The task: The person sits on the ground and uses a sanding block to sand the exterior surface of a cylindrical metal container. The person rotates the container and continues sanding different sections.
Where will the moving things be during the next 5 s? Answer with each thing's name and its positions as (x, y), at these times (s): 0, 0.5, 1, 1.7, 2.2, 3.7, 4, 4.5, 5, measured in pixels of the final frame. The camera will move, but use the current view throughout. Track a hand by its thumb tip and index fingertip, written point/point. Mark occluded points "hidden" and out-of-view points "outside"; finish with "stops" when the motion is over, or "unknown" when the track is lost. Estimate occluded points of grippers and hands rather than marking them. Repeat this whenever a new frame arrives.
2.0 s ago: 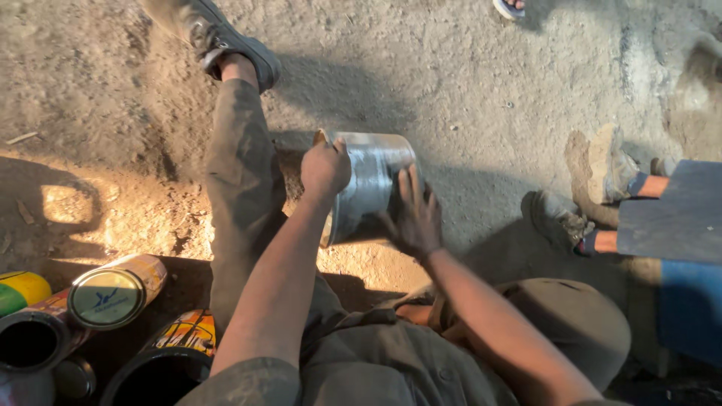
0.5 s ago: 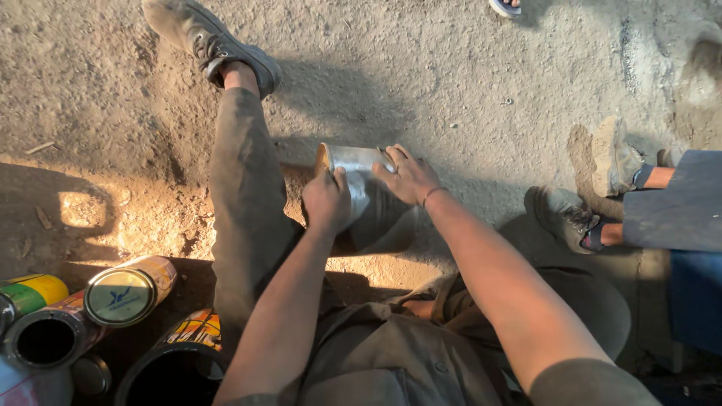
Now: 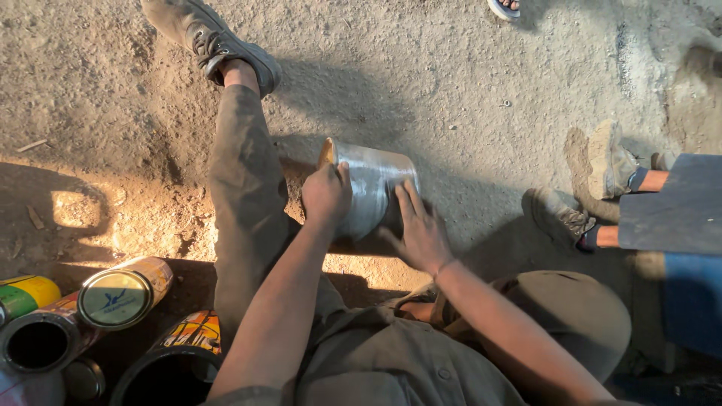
dark folded sandpaper: (396, 191) (396, 199) (392, 178) (400, 198) (387, 160) (398, 191) (393, 176) (399, 203) (395, 191)
left hand: (344, 163)/(336, 177) (340, 160)/(335, 178) (337, 161)/(333, 176) (335, 143)/(334, 160) (330, 149)/(329, 162) (336, 146)/(334, 163) (340, 158)/(335, 174) (340, 160)/(335, 176) (339, 165)/(335, 183)
right hand: (379, 230)/(403, 185) (379, 247)/(402, 201) (375, 198)/(395, 161) (378, 240)/(406, 192) (375, 181)/(394, 148) (374, 230)/(402, 182) (373, 200)/(398, 158) (377, 250)/(403, 198) (377, 224)/(403, 180)

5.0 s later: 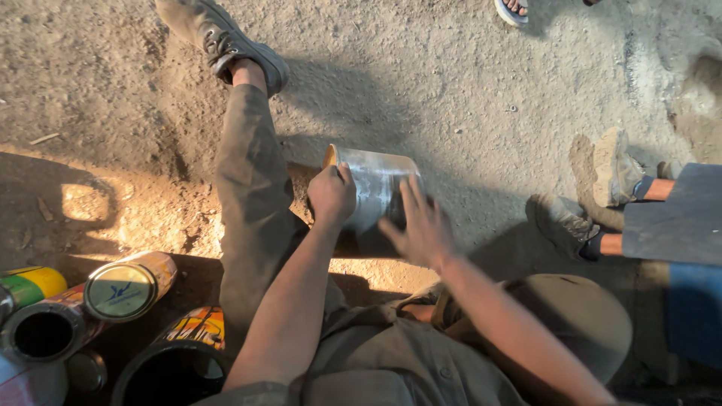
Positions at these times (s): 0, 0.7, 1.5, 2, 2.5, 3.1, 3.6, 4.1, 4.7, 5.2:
dark folded sandpaper: (400, 192) (404, 207) (407, 191) (406, 198) (411, 200) (404, 193) (398, 171) (392, 158) (507, 120) (403, 165)
left hand: (345, 165)/(341, 182) (345, 162)/(341, 178) (348, 153)/(345, 170) (349, 141)/(343, 154) (348, 135)/(344, 147) (348, 153)/(341, 169) (345, 162)/(339, 176) (347, 166)/(341, 179) (337, 152)/(336, 165) (339, 155)/(336, 168)
right hand: (381, 224)/(408, 181) (382, 248)/(408, 199) (383, 222)/(412, 176) (379, 244)/(410, 200) (380, 237)/(410, 190) (382, 236)/(409, 187) (381, 190)/(402, 158) (381, 160)/(393, 154) (500, 141)/(508, 116) (398, 200)/(407, 168)

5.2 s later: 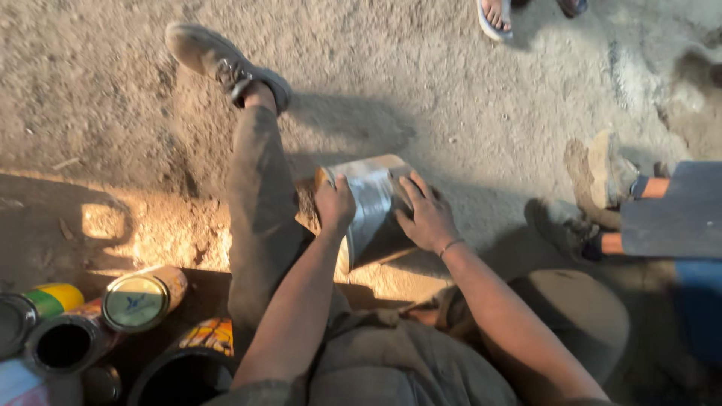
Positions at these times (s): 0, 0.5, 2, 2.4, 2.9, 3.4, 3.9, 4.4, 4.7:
dark folded sandpaper: (403, 184) (513, 123) (410, 174) (412, 180) (402, 194) (377, 188) (370, 173) (365, 173) (372, 210)
left hand: (343, 178)/(341, 190) (348, 183)/(344, 194) (344, 184)/(359, 188) (345, 189)/(361, 193) (339, 178)/(357, 183) (336, 178)/(352, 193) stops
right hand: (400, 217)/(407, 187) (487, 169)/(524, 138) (404, 202)/(413, 178) (410, 200)/(417, 183) (389, 207)/(398, 196) (370, 195)/(373, 180) (363, 182)/(366, 175) (359, 175)/(361, 172) (377, 228)/(368, 214)

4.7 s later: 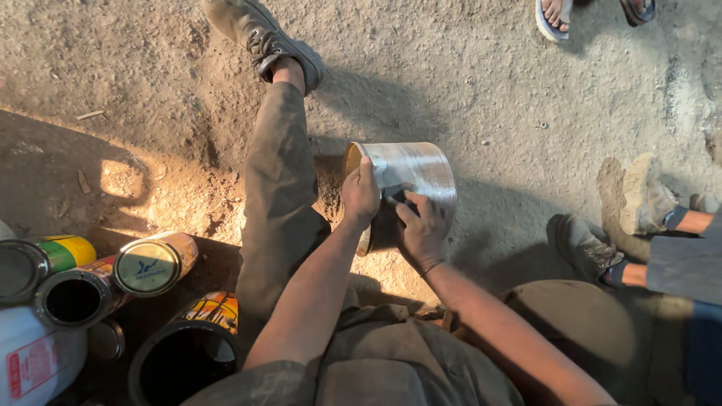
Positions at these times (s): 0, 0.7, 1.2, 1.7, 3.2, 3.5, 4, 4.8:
dark folded sandpaper: (396, 200) (395, 178) (397, 182) (405, 184) (413, 185) stops
left hand: (365, 160)/(379, 180) (369, 160)/(381, 175) (372, 158)/(378, 178) (374, 157)/(376, 173) (401, 216)/(380, 207) (407, 210)/(383, 210) (397, 208)/(384, 210) (386, 201)/(382, 210)
right hand: (399, 218)/(391, 203) (393, 189)/(390, 166) (389, 220)/(401, 171) (395, 215)/(412, 173) (429, 191)/(428, 165) (427, 195)/(421, 174) (404, 184)/(413, 173) (409, 186)/(413, 178)

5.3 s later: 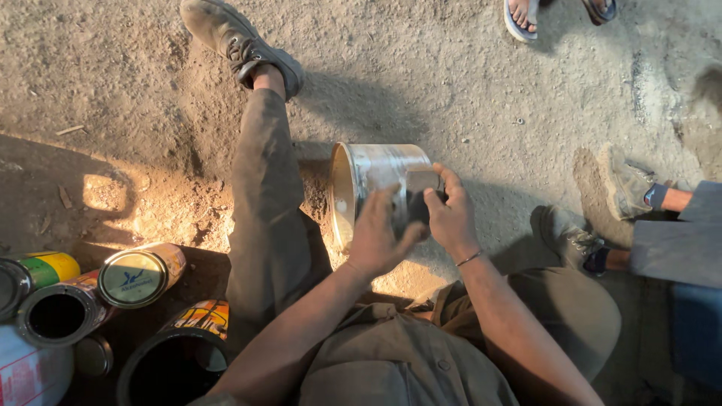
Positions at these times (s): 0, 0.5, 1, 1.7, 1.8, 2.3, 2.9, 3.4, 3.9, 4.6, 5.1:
dark folded sandpaper: (422, 189) (417, 201) (418, 207) (419, 209) (418, 207) (419, 202) (409, 207) (408, 202) (405, 209) (405, 208) (411, 205)
left hand: (417, 232)/(392, 191) (422, 240)/(410, 197) (418, 237)/(413, 207) (417, 237)/(412, 205) (416, 238)/(408, 205) (391, 219)/(405, 201) (390, 215)/(382, 201) (411, 217)/(416, 209) (404, 211)/(414, 215) (396, 206)/(401, 218) (413, 226)/(407, 237)
right hand: (429, 189)/(436, 163) (409, 213)/(418, 183) (426, 207)/(419, 194) (432, 202)/(422, 205) (424, 217)/(417, 201) (453, 201)/(434, 191) (423, 215)/(423, 219) (421, 209)/(416, 201) (416, 217)/(421, 185) (419, 211)/(418, 184) (423, 207)/(426, 183)

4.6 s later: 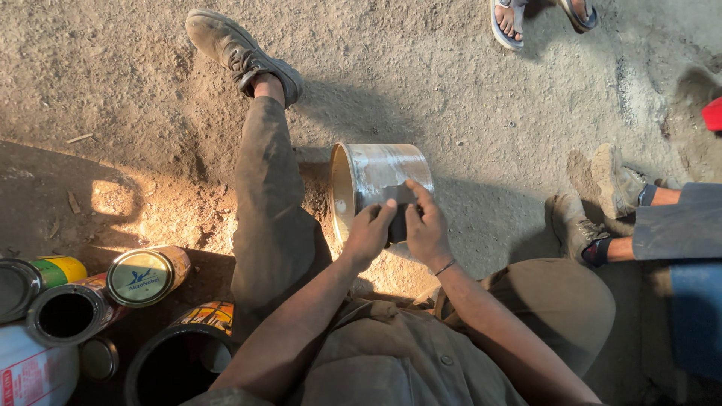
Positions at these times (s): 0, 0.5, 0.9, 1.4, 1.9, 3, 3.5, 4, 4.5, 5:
dark folded sandpaper: (398, 204) (404, 201) (407, 202) (392, 184) (395, 187) (388, 184) (384, 180) (381, 177) (376, 164) (379, 160)
left hand: (390, 202)/(395, 215) (407, 221)/(401, 232) (405, 229)/(398, 231) (343, 178)/(359, 192) (346, 173)/(362, 192) (343, 178)/(361, 191) (344, 179)/(362, 195) (346, 183)/(363, 195) (346, 184)/(361, 202) (346, 189)/(359, 210)
right hand: (412, 206)/(410, 181) (416, 203)/(417, 179) (401, 199)/(413, 187) (381, 186)/(387, 177) (381, 182)/(386, 178) (377, 182)/(382, 185) (373, 178)/(378, 181) (368, 172)/(374, 173) (363, 161)/(370, 163) (365, 156)/(370, 160)

